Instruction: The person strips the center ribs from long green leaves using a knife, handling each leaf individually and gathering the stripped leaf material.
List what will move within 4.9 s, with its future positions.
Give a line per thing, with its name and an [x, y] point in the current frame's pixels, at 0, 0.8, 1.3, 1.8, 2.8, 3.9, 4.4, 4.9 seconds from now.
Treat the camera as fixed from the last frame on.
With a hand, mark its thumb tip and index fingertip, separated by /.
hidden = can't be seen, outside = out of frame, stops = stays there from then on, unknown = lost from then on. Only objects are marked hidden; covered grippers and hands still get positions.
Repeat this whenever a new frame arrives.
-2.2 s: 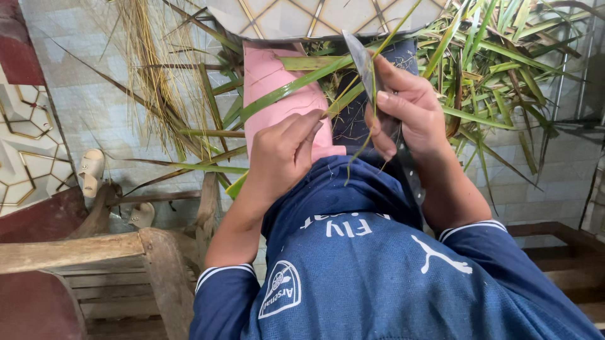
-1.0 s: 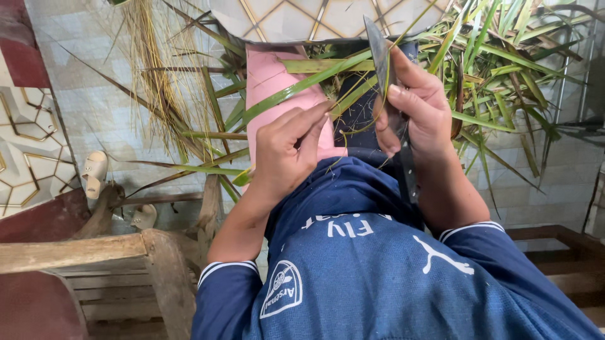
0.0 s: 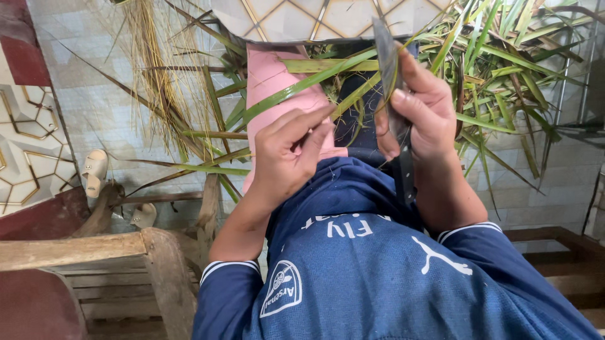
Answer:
black-handled knife: [397, 111] [426, 99] [348, 129] [446, 85] [349, 51] [405, 63] [372, 81] [366, 113]
thin yellow-ribbed palm leaf: [392, 55] [388, 66] [343, 85] [379, 65] [248, 96] [295, 7] [321, 9] [336, 12]
left hand: [330, 125]/[335, 108] [280, 122]/[286, 118] [306, 100]/[315, 100] [188, 93]/[196, 90] outside [285, 60]/[289, 39] [313, 56]/[319, 56] [322, 61]/[331, 73]
right hand: [392, 98]/[395, 49] [428, 82]/[439, 22] [342, 116]/[334, 76] [460, 39]/[454, 4] [319, 37]/[329, 46] [420, 31]/[385, 41] [379, 61]/[350, 52] [361, 103]/[349, 46]

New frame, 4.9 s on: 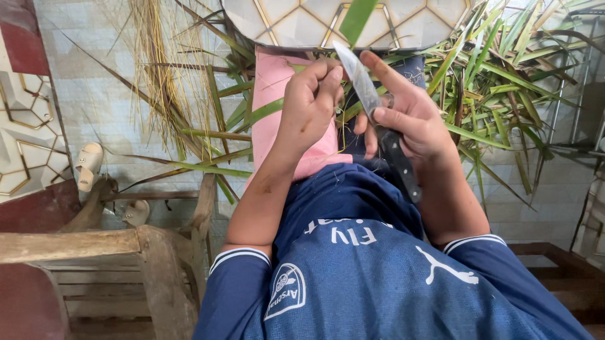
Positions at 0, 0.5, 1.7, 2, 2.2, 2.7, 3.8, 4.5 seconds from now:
black-handled knife: [378, 123] [378, 125] [419, 97] [431, 86] [404, 107] [400, 113] [385, 125] [472, 68]
thin yellow-ribbed palm leaf: [355, 24] [378, 37] [392, 55] [403, 51] [395, 56] [376, 38] [388, 69] [371, 54]
left hand: [337, 70]/[345, 82] [350, 87]/[356, 93] [323, 127]/[329, 132] [329, 127]/[337, 130] [326, 126]/[334, 130] [336, 100]/[340, 108] [344, 119]/[350, 126] [320, 128]/[327, 133]
right hand: [375, 113]/[365, 57] [369, 113]/[358, 64] [409, 82]/[407, 36] [420, 60]/[420, 23] [403, 83]/[397, 75] [398, 94]/[377, 54] [383, 112]/[367, 89] [479, 18]/outside

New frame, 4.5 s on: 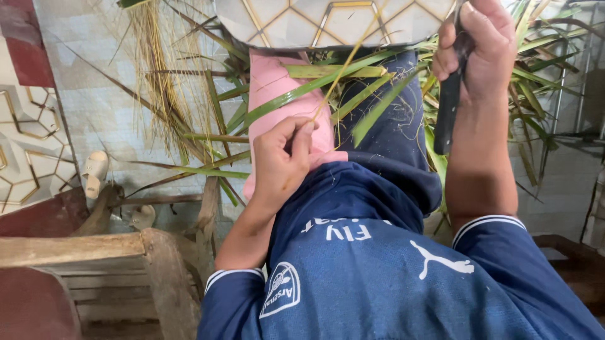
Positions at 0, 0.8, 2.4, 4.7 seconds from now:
black-handled knife: [457, 61] [417, 81] [351, 101] [543, 98]
thin yellow-ribbed palm leaf: [354, 52] [354, 71] [263, 47] hidden
long glossy green leaf strip: [295, 93] [295, 93] [313, 99] hidden
left hand: [309, 127]/[316, 131] [313, 124]/[323, 129] [247, 95]/[246, 88] outside
right hand: [459, 12]/outside [407, 44]/[397, 18] [331, 110]/[317, 74] [535, 74]/[535, 81]

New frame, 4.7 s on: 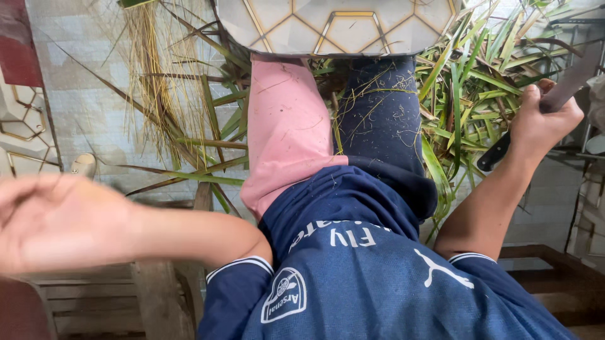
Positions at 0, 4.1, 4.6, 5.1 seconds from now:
black-handled knife: [541, 109] [398, 51] [413, 36] [416, 51]
metal rod: hidden [364, 36] [417, 14] hidden
right hand: [534, 85]/[533, 92] [379, 46]/[374, 39] [394, 18]/[390, 20] unknown

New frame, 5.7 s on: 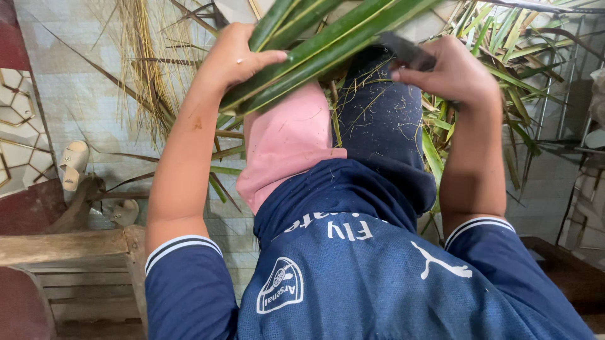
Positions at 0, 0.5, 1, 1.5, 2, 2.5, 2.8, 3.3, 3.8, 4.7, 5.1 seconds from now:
black-handled knife: [421, 59] [333, 72] [329, 55] [342, 55] [351, 48] [360, 22] [373, 44] [411, 54] [411, 68] [396, 125] [393, 135]
bunch of green palm leaves: [321, 40] [347, 42] [348, 23] [309, 33] [313, 40] [304, 47] [319, 58] [320, 52] [305, 54] stops
long green palm leaf: hidden hidden hidden hidden hidden hidden hidden [361, 63] [379, 44] [383, 37] [398, 51]
left hand: [283, 56]/[267, 52] outside/[276, 21] outside/[238, 12] outside/[289, 25] unknown
right hand: [393, 77]/[404, 78] [319, 82]/[296, 42] [317, 67]/[298, 46] [312, 60]/[291, 17] [318, 63]/[322, 62] [326, 20]/[330, 12] [337, 15]/[351, 31] [389, 35]/[400, 37] [401, 39]/[397, 31] [394, 111]/[388, 112] [383, 111]/[376, 69]

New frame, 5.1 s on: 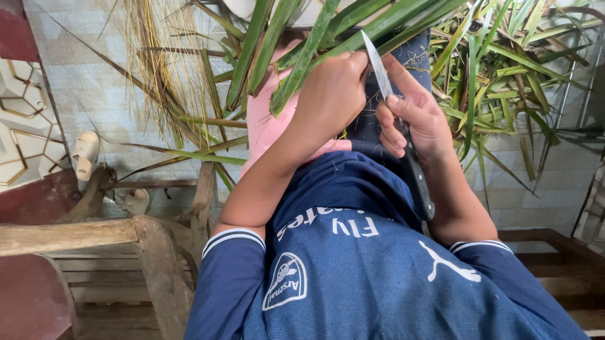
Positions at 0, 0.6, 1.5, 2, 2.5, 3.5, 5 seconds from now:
black-handled knife: [399, 125] [415, 110] [432, 101] [449, 102] [470, 98] [472, 104] [501, 113]
long green palm leaf: [406, 33] [430, 41] [431, 58] [442, 48] [460, 45] [477, 53] [465, 53]
left hand: [354, 75]/[358, 76] [360, 91]/[367, 68] [312, 121]/[321, 108] [319, 123]/[325, 102] [296, 111]/[302, 104] [290, 131]/[300, 119] [281, 119]/[280, 103]
right hand: [389, 100]/[383, 54] [408, 84]/[398, 57] [422, 86]/[417, 81] [453, 68]/[457, 45] [476, 61]/[497, 21] [477, 78]/[506, 25] [511, 88]/[541, 30]

